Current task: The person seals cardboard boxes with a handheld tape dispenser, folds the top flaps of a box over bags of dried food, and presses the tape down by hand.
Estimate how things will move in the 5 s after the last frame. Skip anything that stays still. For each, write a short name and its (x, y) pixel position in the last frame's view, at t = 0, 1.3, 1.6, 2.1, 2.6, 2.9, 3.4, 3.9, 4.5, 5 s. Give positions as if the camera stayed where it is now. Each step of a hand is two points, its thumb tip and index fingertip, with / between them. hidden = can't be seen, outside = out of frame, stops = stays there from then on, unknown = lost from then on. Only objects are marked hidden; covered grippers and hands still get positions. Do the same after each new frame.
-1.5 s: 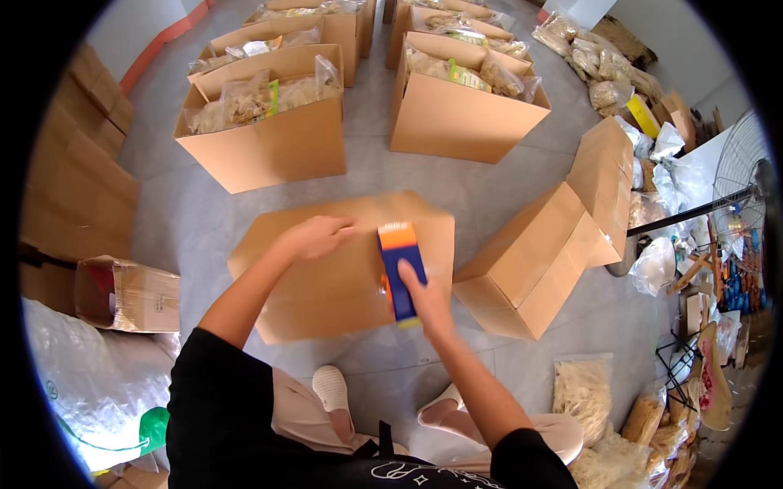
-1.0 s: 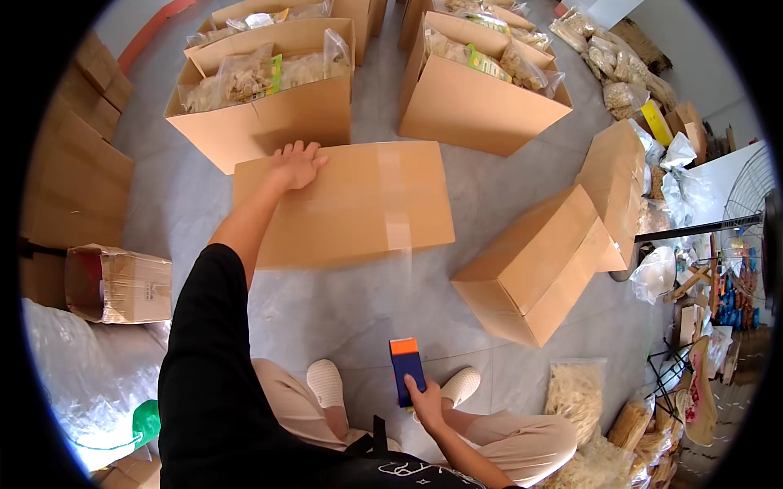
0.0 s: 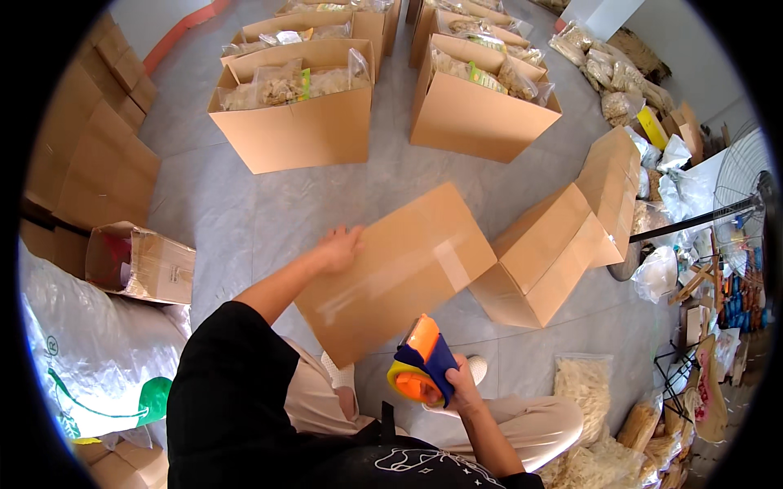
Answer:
blue and orange tape dispenser: (423, 363) (430, 376) (420, 367) (368, 294) (401, 334) (436, 370) (340, 267) (405, 335) (378, 333) (548, 337)
taped cardboard box: (394, 274) (391, 276) (391, 281) (363, 239) (361, 227) (394, 283) (359, 233) (329, 216) (338, 213) (342, 217)
left hand: (360, 246)/(358, 231) (337, 233)/(334, 235) (329, 251)/(324, 241) (317, 190)/(302, 183) (307, 201)/(307, 203) (340, 274)/(340, 262) (297, 212)/(301, 212) (275, 199)/(277, 203) (276, 196)/(268, 196) (271, 244)/(274, 216)
right hand: (449, 371)/(426, 373) (431, 387)/(433, 384) (421, 375)/(426, 375) (367, 299)/(369, 303) (400, 342)/(408, 346) (430, 379)/(436, 377) (337, 268)/(350, 281) (400, 335)/(414, 347) (372, 333)/(389, 344) (557, 337)/(541, 347)

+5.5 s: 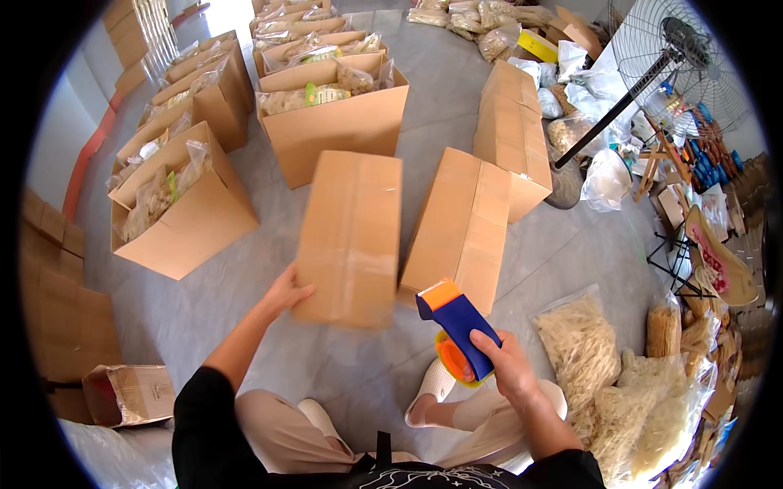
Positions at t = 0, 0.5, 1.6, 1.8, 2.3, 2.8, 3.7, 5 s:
blue and orange tape dispenser: (456, 330) (432, 323) (380, 315) (334, 336) (344, 305) (354, 272) (315, 218) (194, 246)
taped cardboard box: (349, 238) (400, 207) stops
left hand: (315, 289)/(305, 261) (342, 243)/(319, 214) (199, 420)/(216, 429) (217, 410)/(228, 415) (390, 453)/(389, 456) (397, 476)/(397, 477) (324, 412)/(328, 412) (346, 421)/(347, 423)
right hand: (475, 330)/(460, 346) (449, 321)/(431, 337) (382, 304)/(380, 313) (343, 332)/(343, 334) (356, 295)/(351, 298) (370, 255)/(365, 282) (321, 202)/(319, 219) (196, 236)/(204, 255)

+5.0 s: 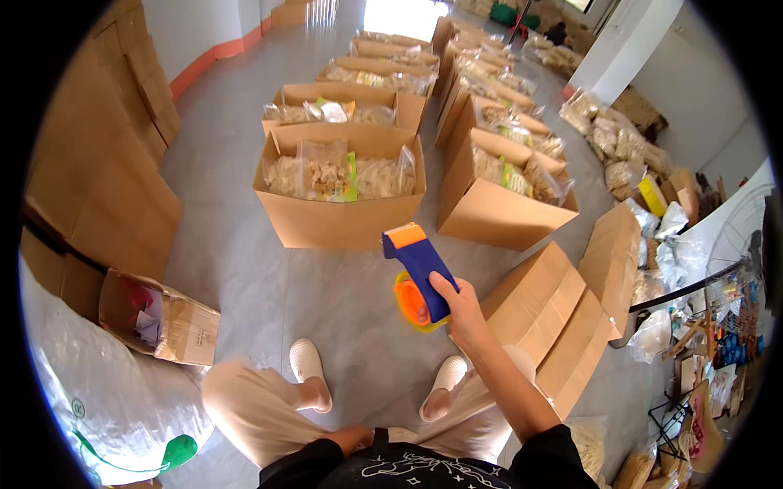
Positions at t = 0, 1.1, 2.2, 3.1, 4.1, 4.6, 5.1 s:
blue and orange tape dispenser: (420, 276) (469, 231) (482, 330) (448, 311) (428, 308) (435, 319) (431, 316)
cardboard box with bags of dried food: (341, 187) (341, 187) (332, 207) (330, 274) stops
left hand: (376, 445)/(373, 445) (342, 388)/(336, 391) (330, 275)/(333, 274) (336, 306)/(325, 261) (392, 310)/(397, 282) (390, 322)/(407, 293) (397, 332)/(405, 308)
right hand: (436, 273)/(420, 287) (483, 228)/(469, 245) (501, 332)/(479, 334) (449, 318)/(440, 323) (431, 320)/(428, 319) (434, 330)/(434, 326) (430, 330)/(433, 325)

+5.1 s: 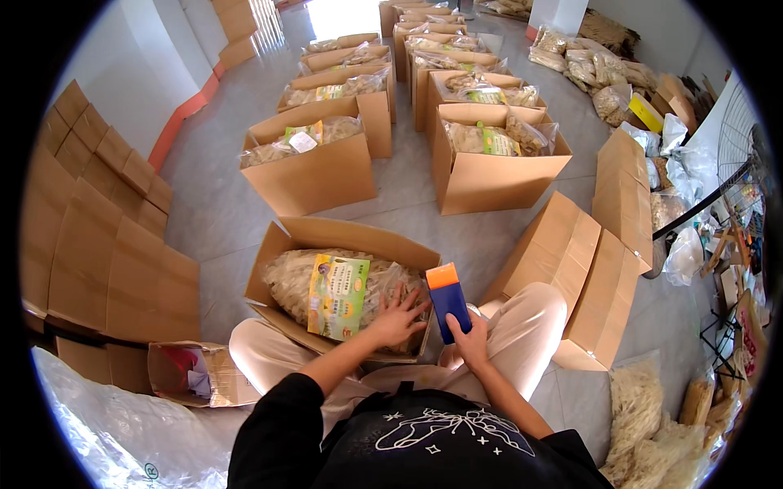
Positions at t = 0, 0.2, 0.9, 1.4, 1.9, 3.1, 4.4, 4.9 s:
blue and orange tape dispenser: (448, 302) (451, 303) (457, 302) (453, 303) (470, 294) (467, 303) (396, 280) (395, 276)
cardboard box with bags of dried food: (343, 290) (343, 290) (343, 290) (343, 290) (343, 288) (345, 291) (358, 282) (349, 280)
left hand: (423, 324)/(425, 299) (422, 322)/(428, 299) (312, 291)/(297, 262) (312, 289)/(299, 261) (262, 260)/(253, 258) (275, 262)/(272, 259) (339, 273)/(315, 248) (295, 339)/(302, 298)
right hand: (450, 316)/(453, 310) (451, 317)/(455, 311) (454, 319)/(456, 316) (452, 320)/(453, 316) (460, 313)/(465, 306) (447, 325)/(464, 308) (393, 287)/(397, 290) (391, 281)/(395, 289)

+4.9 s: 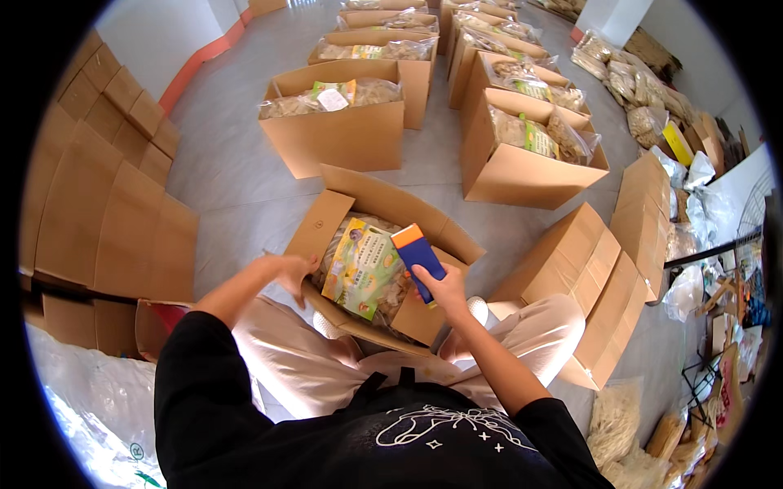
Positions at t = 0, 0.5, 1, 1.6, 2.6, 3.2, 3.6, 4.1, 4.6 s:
blue and orange tape dispenser: (420, 262) (439, 265) (420, 282) (594, 258) (585, 286) stops
cardboard box with bags of dried food: (376, 262) (384, 256) (382, 251) (382, 252) (387, 245) (393, 245) (384, 246) (391, 248) (393, 248)
left hand: (301, 312)/(314, 267) (335, 268)/(330, 246) (339, 257)/(333, 227) (374, 264)/(358, 240) (365, 260)/(345, 233) (362, 249)/(337, 224) (359, 249)/(337, 225) (358, 246)/(338, 222) (351, 248)/(334, 229)
right hand: (416, 267)/(418, 275) (436, 278)/(437, 281) (416, 291)/(418, 294) (582, 269)/(580, 274) (403, 273)/(418, 247) (401, 281)/(417, 253) (336, 219)/(338, 184) (345, 236)/(344, 212) (350, 238)/(347, 216)

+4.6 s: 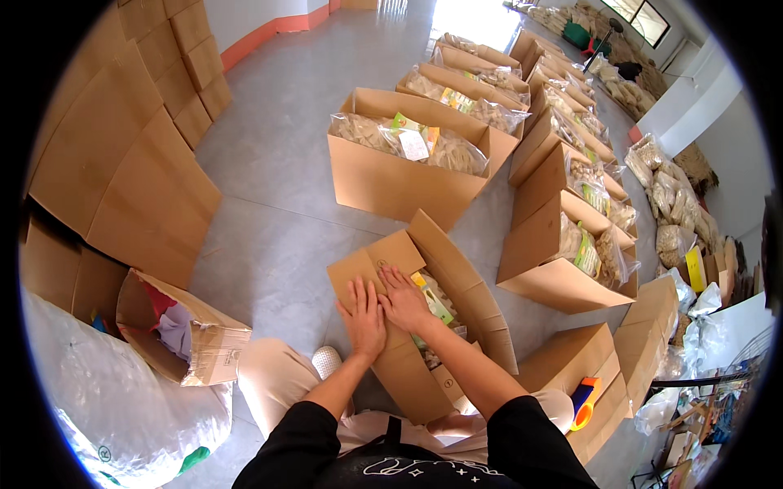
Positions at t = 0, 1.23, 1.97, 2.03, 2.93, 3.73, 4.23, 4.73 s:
cardboard box with bags of dried food: (420, 318) (395, 326) (402, 345) (402, 348) (397, 344) (405, 342) (413, 342) (420, 338)
left hand: (378, 307)/(367, 282) (367, 309)/(362, 279) (405, 366)/(411, 338) (404, 367)/(413, 342) (398, 366)/(409, 342) (413, 363)/(423, 337) (412, 357)/(426, 335) (384, 304)/(380, 242)
right hand: (381, 296)/(383, 270) (431, 332)/(446, 311) (437, 370)/(440, 345) (436, 372)/(438, 347) (483, 317)/(466, 320) (448, 315)/(452, 313) (421, 349)/(449, 330) (425, 350)/(448, 329)

